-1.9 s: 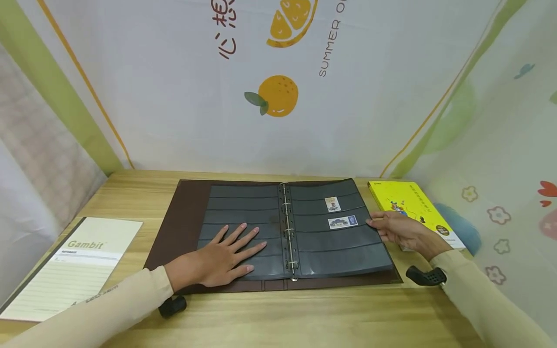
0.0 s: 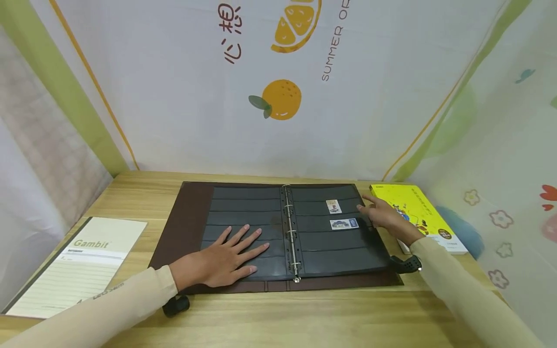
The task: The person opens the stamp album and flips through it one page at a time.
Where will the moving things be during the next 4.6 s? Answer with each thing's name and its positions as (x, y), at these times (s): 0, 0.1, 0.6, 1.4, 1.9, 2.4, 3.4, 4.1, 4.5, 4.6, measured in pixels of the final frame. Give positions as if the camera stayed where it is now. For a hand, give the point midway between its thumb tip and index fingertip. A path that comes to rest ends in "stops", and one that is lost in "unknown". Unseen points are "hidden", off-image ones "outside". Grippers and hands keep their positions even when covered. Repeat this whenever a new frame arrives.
black album page with two pale stamps: (336, 230) (336, 230) (333, 228) (334, 229) (335, 227) (338, 215) (305, 195) (291, 197) (265, 208) (259, 215)
right hand: (360, 200) (357, 197) (348, 183) (350, 183) (355, 188) (370, 199) (317, 168) (307, 170) (337, 198) (341, 212)

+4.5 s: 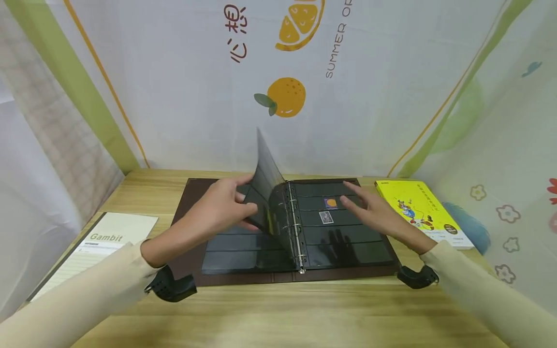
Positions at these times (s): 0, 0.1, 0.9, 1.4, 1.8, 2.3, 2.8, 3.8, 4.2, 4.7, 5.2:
black album page with two pale stamps: (272, 203) (265, 210) (253, 227) stops
black album page with orange and gray stamps: (340, 223) (340, 223) (340, 223) (340, 223) (340, 223) (339, 225) (338, 224) (336, 205) (325, 194) (313, 193) hidden
left hand: (253, 193) (242, 198) (213, 257) (261, 249) (272, 260) unknown
right hand: (342, 194) (346, 207) (344, 243) (341, 235) (357, 167) (363, 175) (360, 183) (360, 187) (349, 174) (331, 167) unknown

